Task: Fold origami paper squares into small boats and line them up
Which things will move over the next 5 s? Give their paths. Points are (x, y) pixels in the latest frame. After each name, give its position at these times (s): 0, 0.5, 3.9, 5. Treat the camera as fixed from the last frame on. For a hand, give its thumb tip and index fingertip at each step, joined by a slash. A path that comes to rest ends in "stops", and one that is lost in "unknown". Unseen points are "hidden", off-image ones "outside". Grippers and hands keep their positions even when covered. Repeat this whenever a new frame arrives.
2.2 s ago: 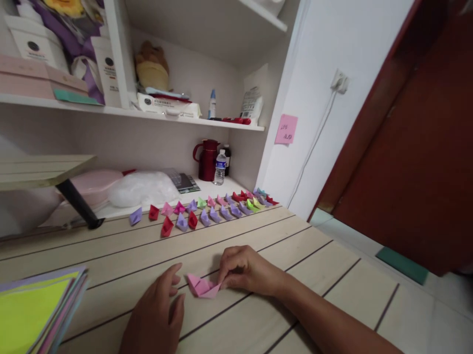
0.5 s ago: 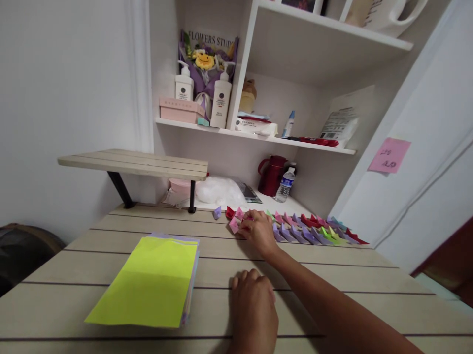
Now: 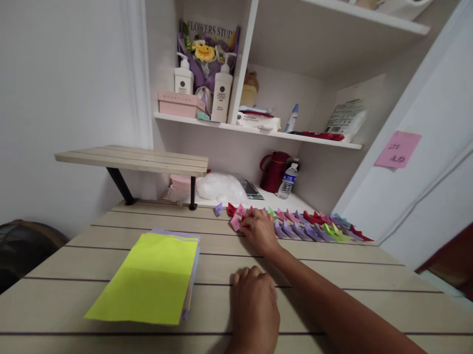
neon yellow origami paper: (152, 275) (152, 275) outside outside
left hand: (264, 286)/(276, 300) (264, 286)/(277, 300) (273, 275)/(270, 270) outside
right hand: (242, 227)/(240, 228) (267, 214)/(261, 212) outside outside

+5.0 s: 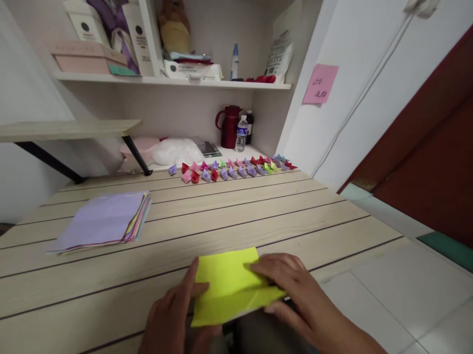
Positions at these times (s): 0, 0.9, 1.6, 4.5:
neon yellow origami paper: (231, 285) (232, 273) (228, 274) (251, 297)
left hand: (204, 307)/(191, 259) (220, 292)/(221, 263) (238, 308)/(232, 278) (241, 321)/(243, 292)
right hand: (266, 303)/(250, 269) (252, 316)/(241, 273) (249, 266)/(247, 261) (230, 271)/(223, 273)

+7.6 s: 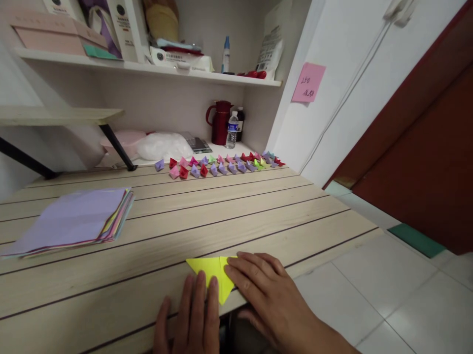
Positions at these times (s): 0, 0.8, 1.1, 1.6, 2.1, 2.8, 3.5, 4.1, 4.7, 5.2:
neon yellow origami paper: (217, 274) (222, 290) (207, 224) (207, 200) (206, 197) (206, 196) (215, 198) (217, 207) (205, 191) (206, 185)
left hand: (206, 306)/(216, 281) (205, 265)/(210, 267) (196, 207)/(204, 209) (197, 199)/(199, 198) (199, 191)/(206, 189) (199, 190)/(209, 187) (207, 193)/(215, 189) (216, 201)/(219, 192) (201, 194)/(202, 194) (206, 193)/(206, 193)
right hand: (237, 309)/(223, 273) (223, 267)/(231, 264) (203, 209)/(212, 210) (226, 173)/(212, 182) (220, 191)/(207, 173) (212, 207)/(206, 178) (211, 201)/(210, 174) (210, 209)/(208, 172) (226, 179)/(223, 171) (212, 196)/(213, 179)

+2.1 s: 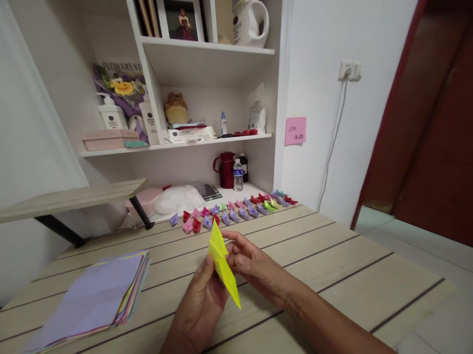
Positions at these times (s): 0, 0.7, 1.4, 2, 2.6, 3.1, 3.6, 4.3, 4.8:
neon yellow origami paper: (222, 262) (222, 260) (231, 260) (234, 271) (221, 250) (221, 245) (241, 256) (227, 252) (238, 257)
left hand: (215, 253)/(222, 251) (215, 252)/(225, 245) (223, 254)/(231, 247) (233, 264)/(234, 251) (218, 255)/(218, 254) (222, 255)/(222, 253) (233, 261)/(225, 244) (229, 258)/(227, 259) (227, 255)/(235, 258)
right hand: (234, 259)/(221, 235) (229, 277)/(220, 239) (227, 266)/(224, 233) (227, 276)/(221, 233) (240, 237)/(236, 226) (228, 260)/(227, 237) (237, 246)/(243, 250) (232, 255)/(231, 246) (235, 238)/(233, 249)

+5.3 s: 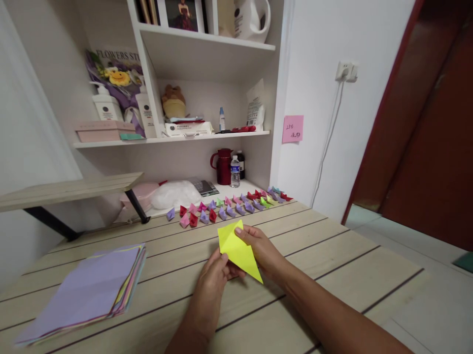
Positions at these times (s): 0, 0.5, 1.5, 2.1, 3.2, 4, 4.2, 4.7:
neon yellow origami paper: (238, 249) (235, 249) (225, 257) (227, 261) (220, 266) (226, 268) (222, 266) (236, 262)
left hand: (231, 252)/(237, 250) (227, 251)/(233, 254) (226, 248)/(225, 248) (224, 248)/(226, 252) (228, 252)/(227, 248) (229, 250)/(228, 255) (226, 249)/(224, 255) (230, 254)/(226, 252)
right hand: (235, 229)/(233, 241) (235, 230)/(230, 241) (225, 243)/(222, 247) (232, 236)/(220, 245) (223, 251)/(222, 253) (224, 248)/(232, 249) (222, 254)/(225, 251) (228, 246)/(233, 249)

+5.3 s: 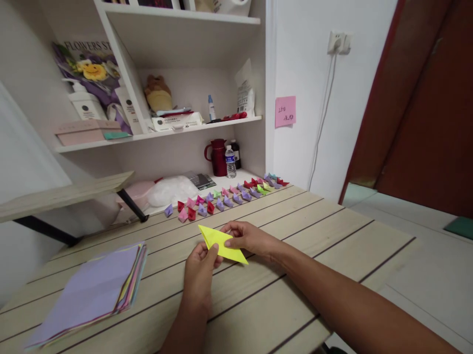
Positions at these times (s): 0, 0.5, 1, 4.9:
neon yellow origami paper: (222, 246) (233, 263) (228, 305) (260, 329)
left hand: (222, 243)/(218, 246) (195, 267)/(185, 256) (182, 327)/(183, 301) (233, 339)/(220, 309)
right hand: (222, 246)/(220, 238) (237, 252)/(238, 256) (290, 288)/(271, 273) outside/(277, 332)

